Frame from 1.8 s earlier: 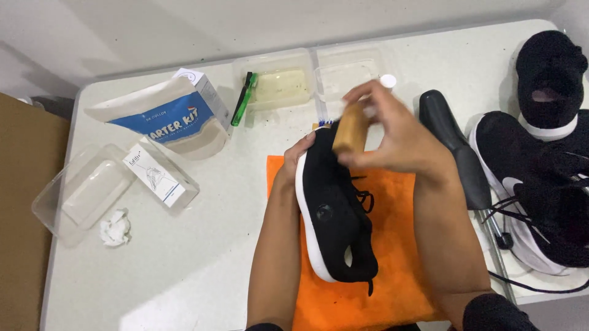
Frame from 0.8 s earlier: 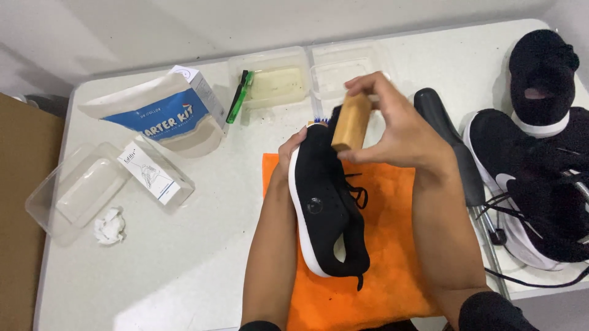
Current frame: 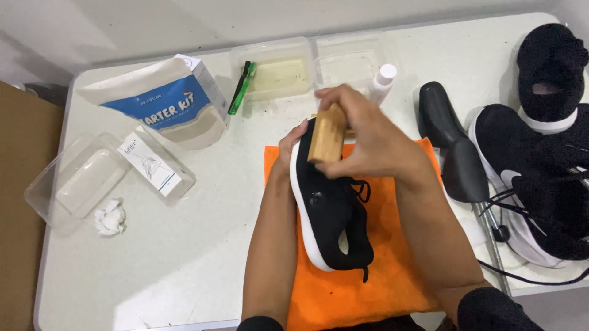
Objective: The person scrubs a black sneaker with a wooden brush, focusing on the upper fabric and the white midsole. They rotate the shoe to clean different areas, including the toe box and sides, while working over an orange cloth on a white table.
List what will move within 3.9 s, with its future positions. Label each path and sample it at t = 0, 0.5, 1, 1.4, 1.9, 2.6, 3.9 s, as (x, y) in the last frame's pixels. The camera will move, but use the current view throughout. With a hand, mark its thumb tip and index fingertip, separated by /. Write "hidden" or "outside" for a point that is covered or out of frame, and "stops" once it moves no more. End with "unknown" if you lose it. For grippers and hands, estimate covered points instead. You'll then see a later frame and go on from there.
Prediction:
wooden brush with black bristles: (327, 135) (345, 105) (345, 108) (352, 103) (345, 119) (352, 113) (357, 113)
right hand: (320, 168)/(324, 113) (329, 131)/(354, 80) (328, 137)/(351, 82) (335, 135)/(364, 79) (334, 153)/(349, 90) (338, 149)/(357, 86) (346, 148)/(360, 89)

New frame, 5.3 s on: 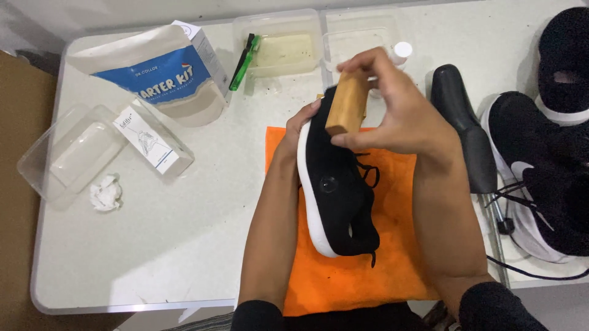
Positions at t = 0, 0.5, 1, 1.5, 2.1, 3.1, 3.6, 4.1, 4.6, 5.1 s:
black sneaker with white sole and round logo: (335, 177) (333, 181) (337, 181) (343, 181) (345, 180) (346, 181) (344, 181) (345, 182) (346, 182) (340, 183)
wooden brush with black bristles: (346, 102) (354, 112) (364, 104) (363, 114) (379, 114) (358, 123) (361, 127) (365, 120) (386, 108) (363, 123)
left hand: (321, 100)/(345, 101) (320, 103)/(325, 116) (322, 101)/(326, 114) (331, 99)/(329, 116) (326, 103)/(343, 105) (329, 113)/(348, 102) (324, 114)/(346, 103) (327, 120)/(346, 107) (330, 122)/(344, 106) (324, 126)/(336, 106)
right hand: (337, 141)/(345, 72) (342, 142)/(352, 93) (345, 112)/(370, 82) (368, 127)/(371, 82) (387, 126)/(389, 98) (356, 131)/(356, 101) (352, 147)/(359, 93) (345, 135)/(367, 101) (363, 122)/(397, 97) (343, 144)/(378, 105)

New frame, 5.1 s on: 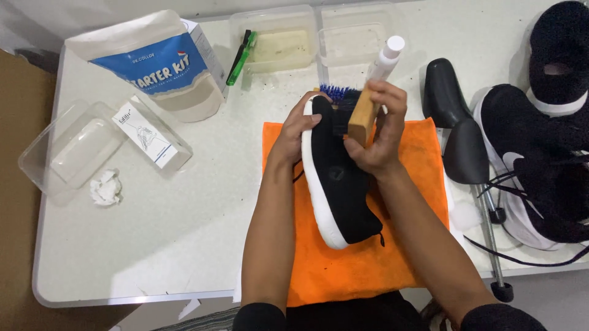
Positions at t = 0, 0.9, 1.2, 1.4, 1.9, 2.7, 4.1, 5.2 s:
wooden brush with black bristles: (358, 115) (383, 91) (353, 109) (364, 102) (359, 106) (367, 101) (378, 97) (369, 99)
left hand: (320, 119)/(332, 99) (315, 130)/(333, 101) (316, 128)/(336, 100) (317, 127)/(338, 99) (321, 127)/(342, 97) stops
right hand: (339, 136)/(373, 97) (353, 110)/(417, 79) (335, 135)/(386, 86) (340, 120)/(396, 79) (336, 133)/(391, 88) (346, 119)/(388, 88) (363, 116)/(399, 93) (347, 116)/(388, 89)

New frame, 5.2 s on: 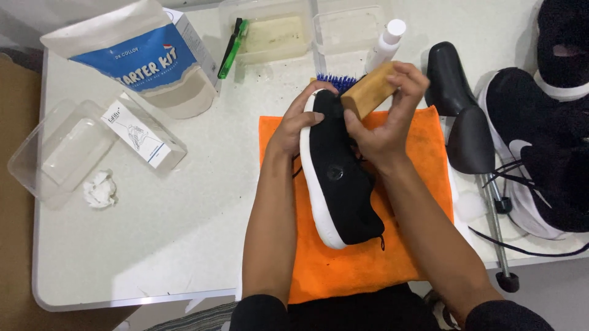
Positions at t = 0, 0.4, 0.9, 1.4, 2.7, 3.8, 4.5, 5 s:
wooden brush with black bristles: (370, 90) (376, 87) (359, 98) (360, 105) outside (361, 2) (323, 117) (333, 135)
left hand: (320, 122)/(336, 92) (323, 120)/(341, 91) (329, 121)/(340, 93) (322, 113)/(339, 98) (317, 108)/(337, 92) (320, 116)/(346, 109) (315, 99)/(328, 103) (323, 99)/(344, 90)
right hand: (346, 109)/(390, 79) (354, 109)/(404, 79) (352, 124)/(376, 82) (348, 127)/(353, 92) (335, 11)/(347, 1) (354, 21)/outside (310, 122)/(305, 102) (317, 158)/(326, 113)

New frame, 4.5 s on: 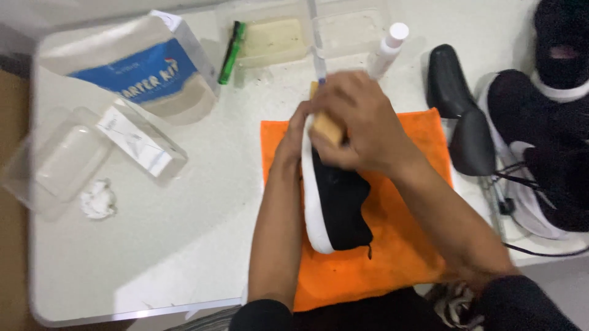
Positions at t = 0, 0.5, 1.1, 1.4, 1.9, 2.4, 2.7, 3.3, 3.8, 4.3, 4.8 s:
black sneaker with white sole and round logo: (334, 182) (335, 179) (333, 178) (335, 183) (331, 189) (330, 188) (335, 192) stops
wooden brush with black bristles: (329, 124) (338, 142) (351, 115) (351, 140) (383, 96) (441, 21) outside (331, 2) (324, 18) stops
left hand: (315, 104)/(329, 106) (325, 104)/(345, 94) (320, 107)/(335, 92) (327, 111)/(343, 112) (325, 117)/(334, 120) (325, 117)/(336, 112) (331, 120)/(343, 106) (341, 120)/(357, 116) (342, 118)/(359, 114) (342, 119)/(356, 116) (339, 123)/(358, 115)
right hand: (315, 129)/(309, 109) (321, 165)/(331, 120) (335, 142)/(356, 107) (330, 173)/(374, 130) (382, 107)/(406, 80) (540, 6)/outside outside (324, 8)/outside (316, 20)/(337, 6) (317, 30)/(336, 6) (319, 30)/(337, 7)

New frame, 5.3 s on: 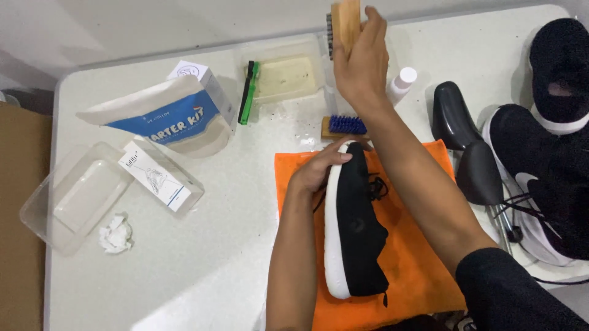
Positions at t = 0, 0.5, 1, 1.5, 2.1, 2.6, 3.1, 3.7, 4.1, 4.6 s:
black sneaker with white sole and round logo: (354, 223) (342, 207) (330, 208) (339, 205) (342, 203) (346, 206) (339, 208) (348, 210) stops
wooden brush with black bristles: (344, 29) (354, 153) (346, 190) (381, 162) (378, 182) (366, 188) (383, 149) (377, 153) (373, 151) (370, 151)
left hand: (352, 157)/(371, 147) (326, 135)/(339, 135) (312, 149)/(336, 142) (315, 151)/(335, 151) (316, 170)/(339, 164) (305, 159)/(330, 152) (310, 175)/(334, 169) (324, 175)/(342, 178) (324, 174)/(335, 177) (322, 171)/(342, 169)
right hand: (340, 39)/(369, 7) (360, 162)/(334, 143) (330, 215)/(336, 171) (359, 184)/(404, 137) (358, 207)/(375, 155) (349, 221)/(352, 184) (360, 165)/(381, 134) (352, 179)/(377, 135) (348, 177)/(369, 130) (355, 176)/(371, 133)

